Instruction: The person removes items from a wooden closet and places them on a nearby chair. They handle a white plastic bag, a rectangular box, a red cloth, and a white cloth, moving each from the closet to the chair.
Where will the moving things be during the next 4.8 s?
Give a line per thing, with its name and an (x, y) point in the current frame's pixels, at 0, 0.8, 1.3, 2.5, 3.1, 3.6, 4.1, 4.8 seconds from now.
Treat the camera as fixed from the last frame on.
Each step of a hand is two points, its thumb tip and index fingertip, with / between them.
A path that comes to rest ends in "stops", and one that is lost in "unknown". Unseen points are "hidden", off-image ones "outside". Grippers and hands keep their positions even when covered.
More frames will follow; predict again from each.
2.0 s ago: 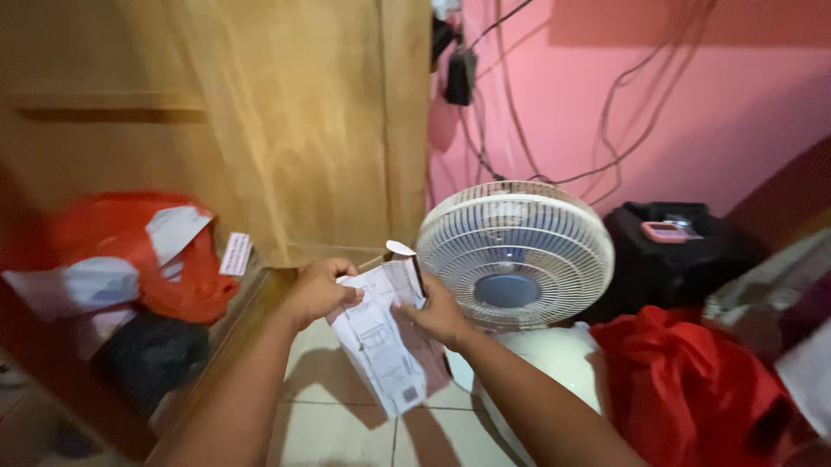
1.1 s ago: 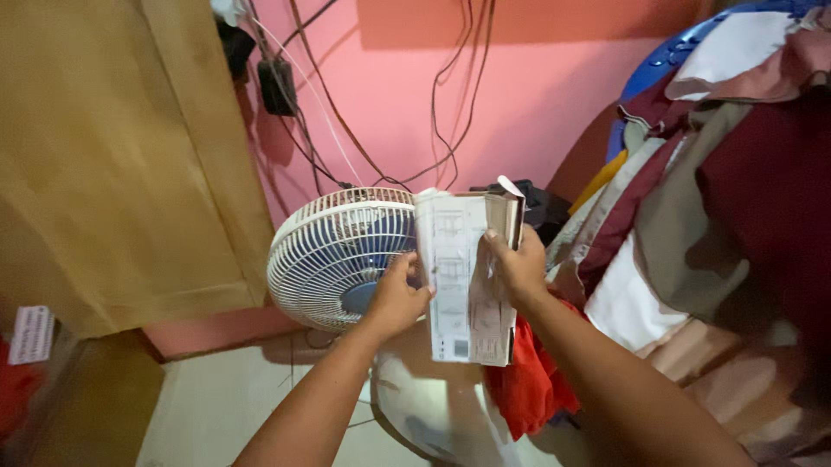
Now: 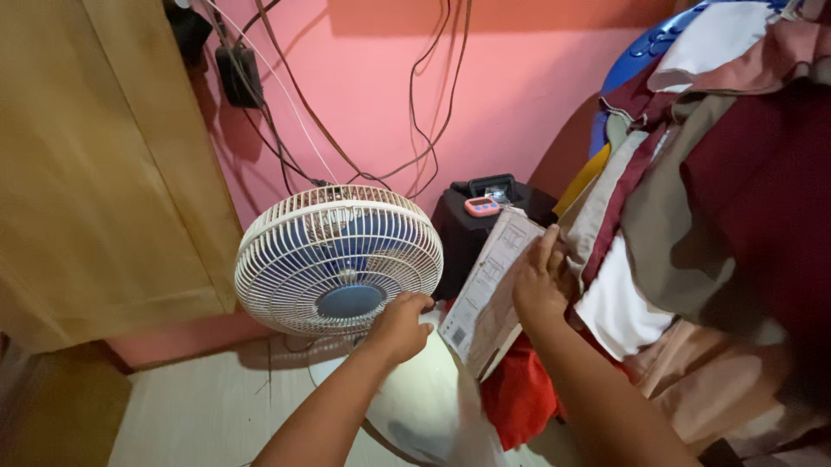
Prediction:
left hand: (429, 327)/(429, 304) (456, 322)/(455, 277) (453, 328)/(456, 287) (322, 277)/(299, 229) (169, 336)/(110, 279) (72, 412)/outside (19, 456)/outside outside
right hand: (528, 261)/(548, 229) (499, 349)/(487, 283) (505, 324)/(494, 292) (336, 258)/(347, 211) (187, 316)/(190, 261) (105, 382)/(111, 326) (81, 404)/(92, 348) outside

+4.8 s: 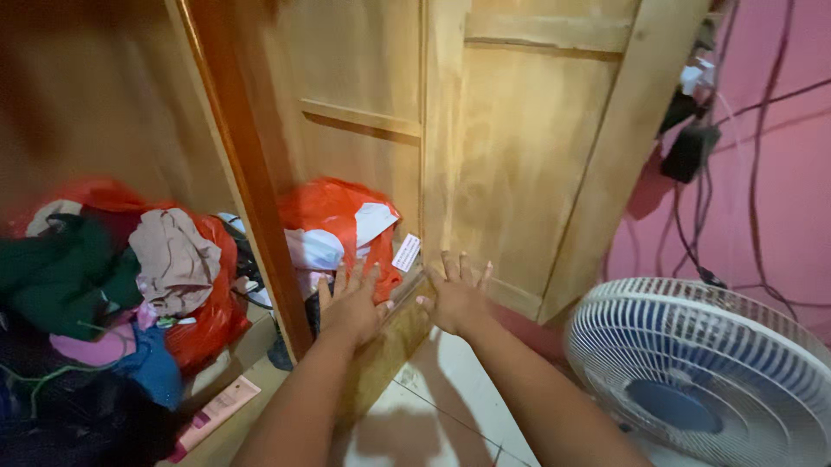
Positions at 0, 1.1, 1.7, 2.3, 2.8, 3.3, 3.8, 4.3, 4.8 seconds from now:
knotted white cloth with pastel stripes: (312, 249) (312, 249) (289, 232) (332, 209) (360, 201) (382, 203) (400, 199) (516, 232) (620, 279)
left hand: (390, 306)/(374, 264) (347, 283)/(333, 247) (331, 273)/(330, 270) (375, 244)/(365, 240) (407, 228)/(400, 218) (366, 218)/(382, 225) (412, 265)/(398, 225) (479, 309)/(478, 272) (581, 339)/(562, 282)
right hand: (418, 301)/(429, 267) (379, 271)/(376, 239) (377, 270)/(371, 241) (374, 268)/(376, 230) (395, 245)/(395, 230) (413, 248)/(405, 232) (441, 288)/(432, 248) (502, 242)/(535, 204) (600, 271)/(632, 244)

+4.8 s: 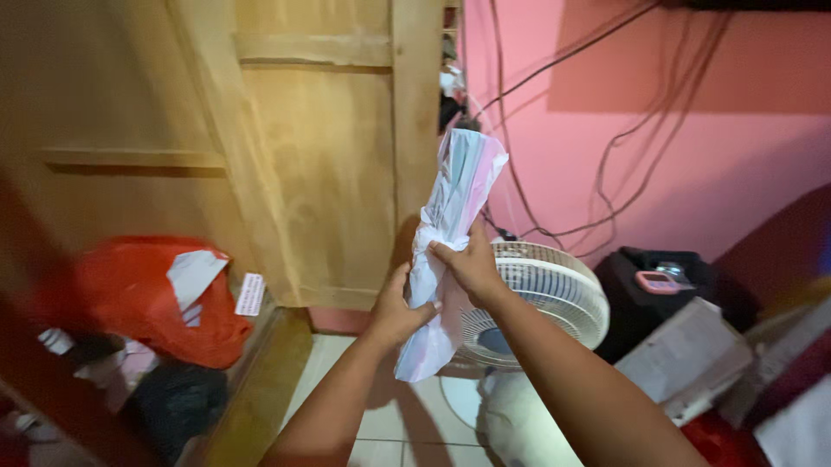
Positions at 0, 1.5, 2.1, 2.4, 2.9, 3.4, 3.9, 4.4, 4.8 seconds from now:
knotted white cloth with pastel stripes: (443, 249) (784, 282) outside outside hidden hidden hidden hidden hidden
left hand: (438, 307)/(411, 264) (702, 340)/(684, 273) (793, 219)/(757, 175) outside outside outside outside outside outside
right hand: (434, 245)/(451, 215) (739, 277)/(772, 259) outside outside outside outside unknown

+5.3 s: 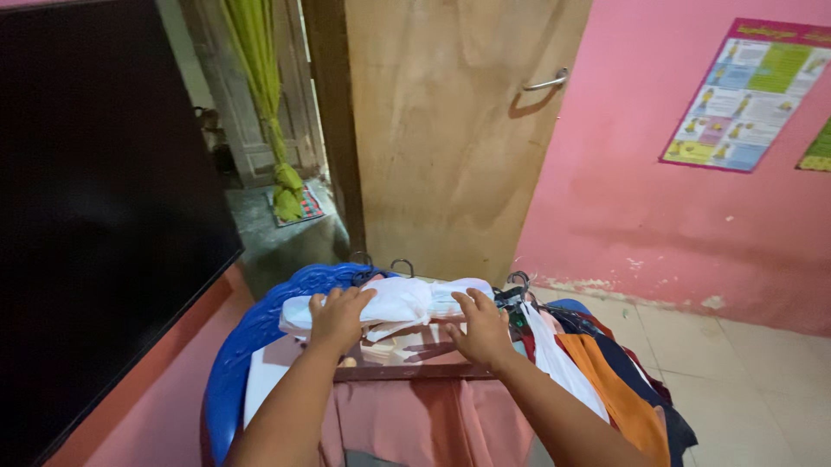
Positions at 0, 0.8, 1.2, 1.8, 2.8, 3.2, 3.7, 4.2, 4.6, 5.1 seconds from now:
knotted white cloth with pastel stripes: (396, 302) (384, 283) (384, 283) (384, 283) (384, 283) (384, 283) (384, 283) hidden hidden hidden
left hand: (361, 317)/(374, 292) (358, 331)/(353, 295) (366, 311)/(358, 277) (387, 326)/(368, 296) outside/(224, 463) outside outside unknown
right hand: (448, 329)/(457, 294) (430, 328)/(430, 288) (412, 318)/(413, 278) (412, 346)/(411, 300) (304, 466)/(283, 407) outside outside unknown

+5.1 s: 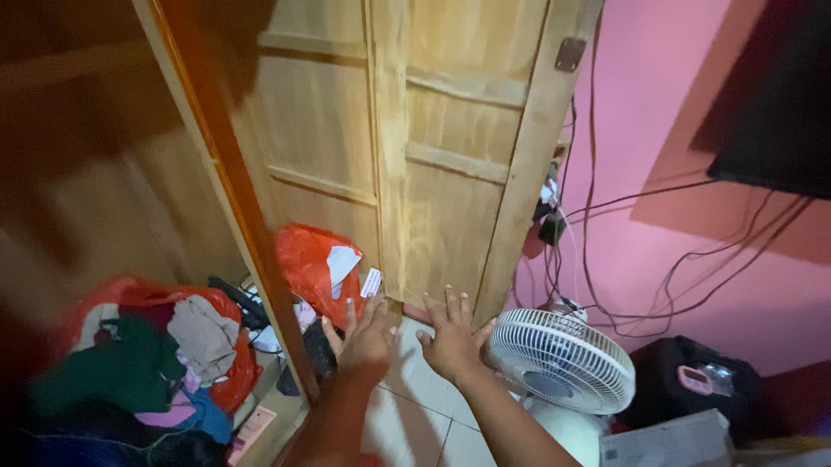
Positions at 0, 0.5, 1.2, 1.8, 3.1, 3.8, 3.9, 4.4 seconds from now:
left hand: (394, 331)/(381, 299) (381, 359)/(371, 334) (365, 378)/(354, 351) (368, 351)/(365, 325) (346, 303)/(333, 280) (322, 305)/(318, 302) (319, 303)/(317, 303) (314, 290)/(314, 293)
right hand: (419, 338)/(428, 298) (398, 370)/(405, 336) (367, 376)/(374, 348) (388, 351)/(387, 320) (379, 293)/(373, 266) (376, 301)/(373, 275) (376, 298)/(373, 273) (382, 304)/(378, 279)

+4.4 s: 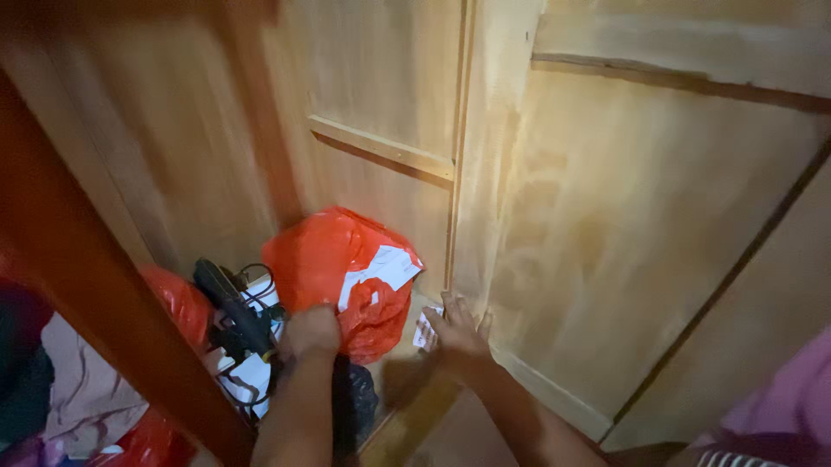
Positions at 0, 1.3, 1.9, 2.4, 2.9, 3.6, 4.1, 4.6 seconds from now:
red plastic bag with white contents: (344, 278) (342, 278) (343, 278) (356, 285) (351, 284) (350, 289) (357, 286) (367, 298)
left hand: (326, 313)/(328, 316) (349, 296)/(341, 290) (361, 278)/(360, 264) (351, 306)/(341, 300) (339, 273)/(339, 269) (323, 284)/(306, 279) (304, 262)/(302, 261) (311, 265)/(306, 268)
right hand: (429, 356)/(427, 310) (401, 347)/(403, 302) (412, 305)/(406, 294) (428, 332)/(432, 311) (418, 299)/(418, 286) (404, 289)/(404, 280) (417, 269)/(408, 263) (429, 269)/(428, 268)

